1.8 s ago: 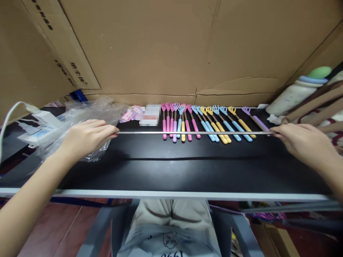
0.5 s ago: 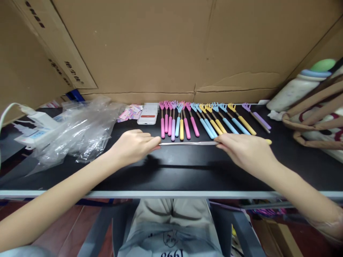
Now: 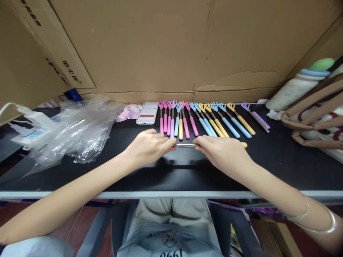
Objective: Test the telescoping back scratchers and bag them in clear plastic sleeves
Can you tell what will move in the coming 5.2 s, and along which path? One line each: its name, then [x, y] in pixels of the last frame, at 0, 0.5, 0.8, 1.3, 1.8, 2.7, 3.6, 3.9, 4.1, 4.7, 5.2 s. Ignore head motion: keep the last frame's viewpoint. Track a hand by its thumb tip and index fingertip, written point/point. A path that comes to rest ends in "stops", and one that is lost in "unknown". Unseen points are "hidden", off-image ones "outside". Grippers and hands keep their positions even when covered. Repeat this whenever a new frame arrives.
yellow telescoping back scratcher: [196, 145] [190, 133] [191, 131] [191, 130] [192, 131] [196, 143] [190, 135] [190, 134] [192, 134] [196, 130] [192, 128]
left hand: [176, 145]/[167, 146] [116, 131]/[107, 133] [105, 131]/[99, 133] [96, 131]/[93, 133] [106, 130]/[104, 131] [167, 140]/[162, 144] [136, 134]/[126, 138] [115, 129]/[103, 135] [108, 129]/[97, 135] [96, 127]/[92, 133] [97, 125]/[96, 126]
right hand: [197, 145]/[198, 148] [257, 134]/[257, 134] [266, 130]/[266, 131] [281, 131]/[278, 131] [267, 134]/[266, 133] [198, 143]/[201, 144] [230, 136]/[240, 138] [253, 137]/[264, 137] [260, 137]/[272, 137] [280, 137]/[287, 135] [268, 133]/[278, 134]

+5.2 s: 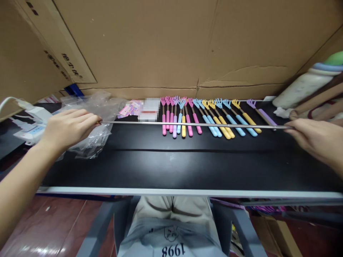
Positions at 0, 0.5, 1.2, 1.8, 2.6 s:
yellow telescoping back scratcher: [196, 125] [198, 142] [198, 139] [196, 128] [197, 127]
left hand: [98, 121]/[97, 122] [167, 139]/[157, 142] [181, 135]/[172, 137] [109, 122]/[99, 126] [104, 126]/[99, 126]
right hand: [275, 132]/[286, 132] [207, 141]/[215, 144] [197, 139]/[202, 139] [270, 132]/[278, 133] [283, 133]/[286, 133]

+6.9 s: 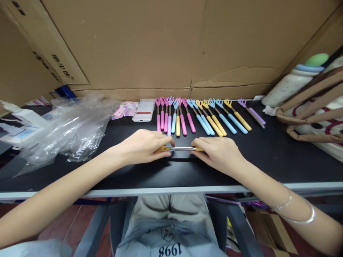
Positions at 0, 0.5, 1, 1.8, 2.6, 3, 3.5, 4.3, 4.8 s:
yellow telescoping back scratcher: [190, 148] [191, 142] [183, 124] [190, 124] [191, 124] [187, 131] [189, 147] [189, 130] [190, 126]
left hand: [168, 151]/[169, 146] [160, 141]/[150, 141] [96, 123]/[84, 125] [92, 120]/[81, 124] [96, 122]/[91, 122] [123, 130]/[113, 134] [166, 149]/[157, 153] [100, 125]/[88, 128] [94, 121]/[86, 125]
right hand: [193, 149]/[197, 148] [197, 141]/[206, 143] [250, 127]/[263, 125] [276, 127]/[283, 125] [279, 126]/[282, 126] [233, 130]/[240, 132] [186, 149]/[195, 151] [264, 129]/[273, 128] [275, 128]/[278, 129]

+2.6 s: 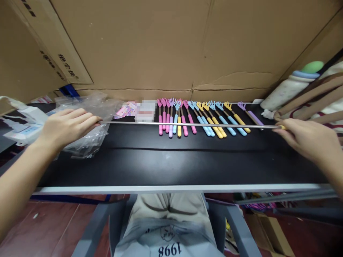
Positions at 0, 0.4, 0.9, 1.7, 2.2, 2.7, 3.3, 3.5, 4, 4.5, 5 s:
yellow telescoping back scratcher: [192, 125] [188, 132] [190, 147] [190, 130] [191, 127] [194, 127] [195, 138] [195, 138] [182, 130] [189, 134] [188, 132]
left hand: [100, 121]/[95, 120] [126, 129]/[116, 133] [169, 148]/[159, 152] [104, 124]/[93, 126] [98, 120]/[90, 123] [142, 126]/[134, 130] [174, 137]/[167, 142] [173, 136]/[164, 139] [155, 130]/[149, 128] [166, 132]/[158, 135] [166, 133]/[161, 132]
right hand: [276, 129]/[279, 129] [232, 132]/[239, 134] [187, 148]/[196, 150] [262, 131]/[271, 130] [272, 131]/[275, 132] [229, 130]/[234, 133] [196, 139]/[203, 143] [194, 139]/[201, 140] [205, 134]/[209, 133] [206, 137]/[211, 137] [205, 134]/[209, 133]

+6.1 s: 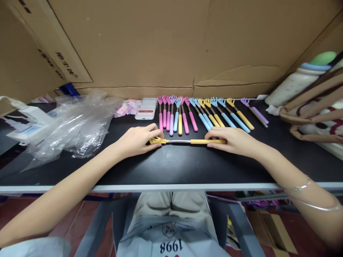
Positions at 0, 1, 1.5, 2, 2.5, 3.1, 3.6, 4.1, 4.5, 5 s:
left hand: [160, 143]/[160, 139] [156, 145]/[155, 137] [156, 145]/[155, 137] [155, 146]/[154, 137] [155, 146]/[153, 137] [155, 145]/[154, 137] [148, 141]/[151, 134] [141, 134]/[147, 139] [142, 134]/[147, 137] [143, 132]/[148, 135]
right hand: [208, 145]/[208, 142] [213, 144]/[214, 140] [214, 144]/[215, 141] [213, 145]/[216, 142] [213, 145]/[216, 142] [213, 143]/[216, 141] [214, 141]/[215, 140] [219, 134]/[215, 135] stops

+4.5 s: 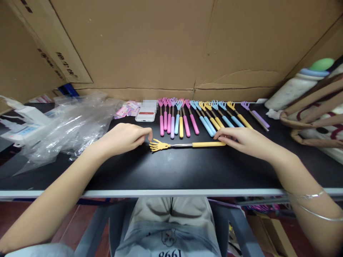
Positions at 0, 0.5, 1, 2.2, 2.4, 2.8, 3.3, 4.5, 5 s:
right hand: [219, 139]/[216, 140] [219, 140]/[217, 140] [219, 140]/[217, 141] [219, 141]/[216, 141] [219, 141]/[217, 141] [219, 141]/[216, 141] [219, 142]/[217, 141] [206, 140]/[207, 144] [192, 141]/[190, 143]

